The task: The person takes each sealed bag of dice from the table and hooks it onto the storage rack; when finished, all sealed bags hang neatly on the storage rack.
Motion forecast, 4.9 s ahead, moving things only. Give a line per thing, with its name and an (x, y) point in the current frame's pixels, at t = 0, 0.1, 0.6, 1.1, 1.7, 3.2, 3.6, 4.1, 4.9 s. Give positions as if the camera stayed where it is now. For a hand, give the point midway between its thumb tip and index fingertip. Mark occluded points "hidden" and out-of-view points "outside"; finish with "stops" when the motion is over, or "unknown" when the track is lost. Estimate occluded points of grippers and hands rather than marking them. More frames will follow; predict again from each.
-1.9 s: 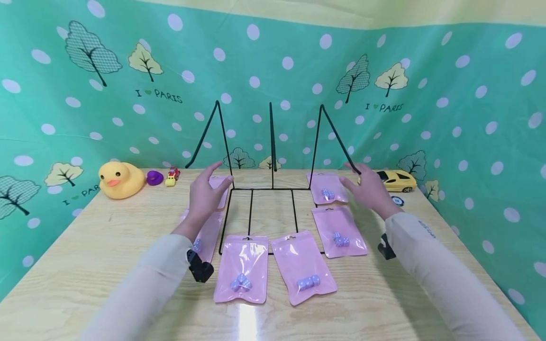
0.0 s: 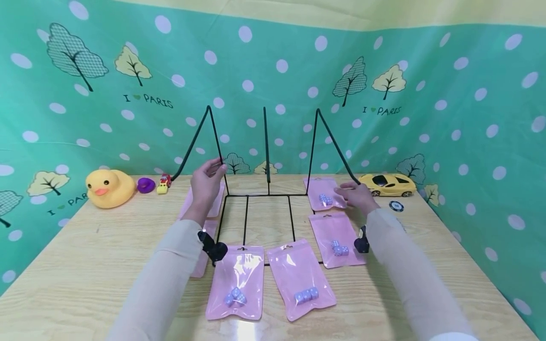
pink sealed bag of dice: (325, 194) (325, 194) (324, 194) (324, 194) (326, 190) (340, 187) (338, 194) (333, 205) (340, 228)
right hand: (338, 189) (338, 189) (337, 191) (337, 191) (334, 187) (348, 181) (346, 187) (343, 199) (356, 229)

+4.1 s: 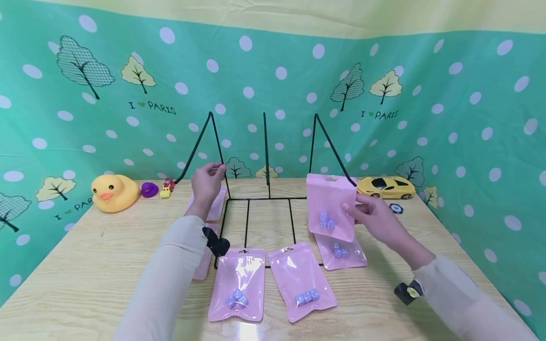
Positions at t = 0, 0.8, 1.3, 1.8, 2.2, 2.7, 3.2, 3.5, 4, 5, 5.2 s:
pink sealed bag of dice: (331, 207) (336, 226) (349, 220) (344, 212) (339, 205) (332, 192) (325, 175) (322, 166) (319, 156) (318, 145) (318, 144)
right hand: (341, 201) (353, 230) (367, 221) (360, 213) (355, 199) (345, 189) (337, 172) (333, 165) (329, 154) (330, 142) (332, 144)

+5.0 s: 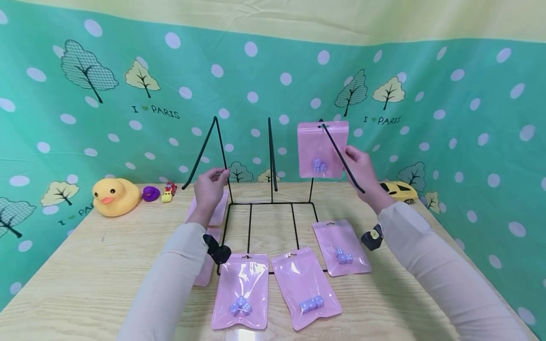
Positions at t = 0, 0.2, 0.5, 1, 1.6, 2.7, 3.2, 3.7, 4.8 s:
pink sealed bag of dice: (341, 248) (341, 248) (341, 248) (341, 248) (341, 248) (341, 246) (341, 246) (343, 241) (347, 227)
right hand: (334, 147) (336, 149) (339, 163) (340, 205) (340, 226) (343, 231) (343, 230) (349, 224) (359, 212)

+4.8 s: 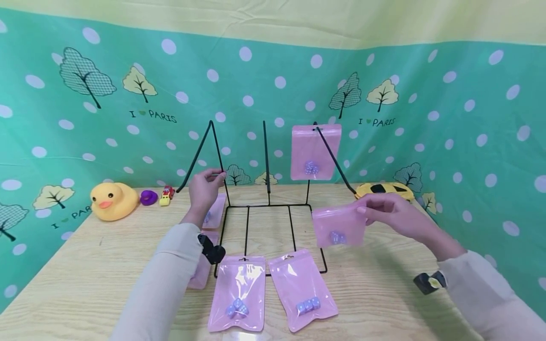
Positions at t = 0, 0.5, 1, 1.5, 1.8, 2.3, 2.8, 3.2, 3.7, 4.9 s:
pink sealed bag of dice: (340, 226) (346, 229) (349, 222) (343, 211) (337, 197) (328, 181) (323, 168) (320, 161) (318, 156) (315, 154)
right hand: (354, 212) (369, 210) (376, 198) (364, 189) (356, 178) (345, 163) (338, 150) (335, 142) (333, 137) (331, 163)

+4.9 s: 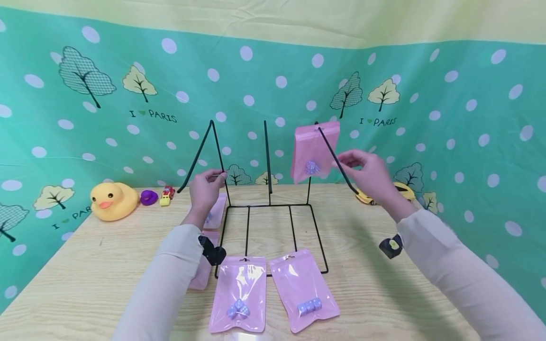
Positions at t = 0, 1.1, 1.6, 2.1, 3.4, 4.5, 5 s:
pink sealed bag of dice: (304, 289) (304, 289) (303, 290) (301, 290) (286, 243) (266, 220) (267, 198)
right hand: (332, 163) (298, 254) (300, 262) (303, 262) (303, 225) (288, 198) (284, 179)

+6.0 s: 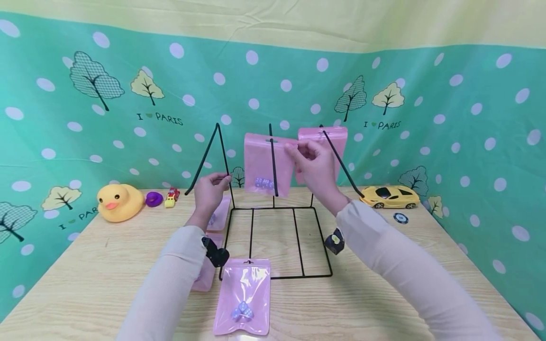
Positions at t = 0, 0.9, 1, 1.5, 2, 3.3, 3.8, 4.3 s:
right hand: (284, 147) (284, 136) (284, 136) (285, 136) (286, 146) (264, 248) (256, 268) (256, 272)

